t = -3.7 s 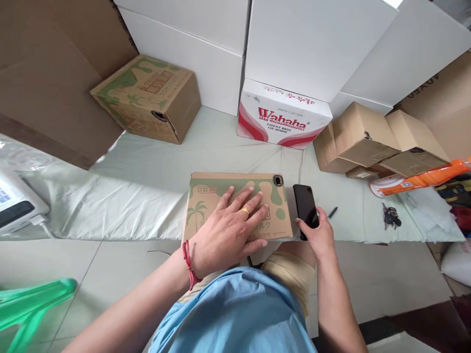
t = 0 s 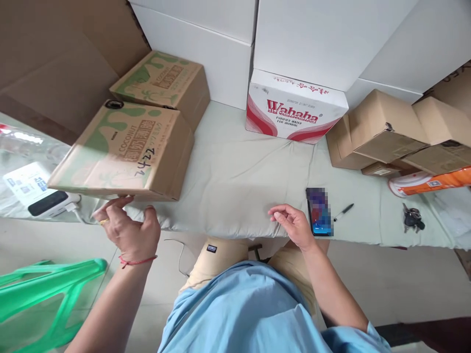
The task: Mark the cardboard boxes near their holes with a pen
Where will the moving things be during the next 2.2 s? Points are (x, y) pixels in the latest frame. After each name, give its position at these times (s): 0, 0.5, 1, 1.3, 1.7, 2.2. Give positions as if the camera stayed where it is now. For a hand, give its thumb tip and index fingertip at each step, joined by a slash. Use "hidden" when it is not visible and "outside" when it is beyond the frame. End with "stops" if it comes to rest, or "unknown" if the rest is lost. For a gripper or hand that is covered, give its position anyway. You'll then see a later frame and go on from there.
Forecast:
small plain brown cardboard box: (386, 126) (386, 126) (382, 126) (381, 126) (381, 125) (375, 149)
left hand: (148, 209)/(138, 198) (179, 208)/(183, 207) (193, 203)/(195, 202) stops
right hand: (273, 213)/(269, 213) (377, 169)/(372, 175) unknown

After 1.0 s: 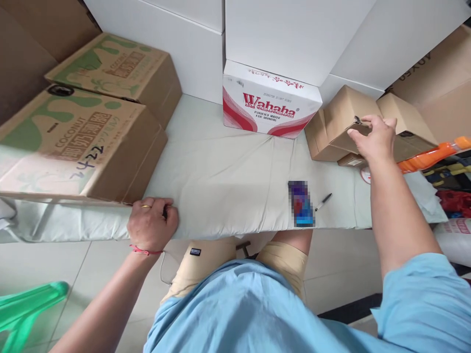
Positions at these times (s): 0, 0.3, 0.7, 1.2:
small plain brown cardboard box: (352, 120) (350, 119) (351, 119) (342, 139)

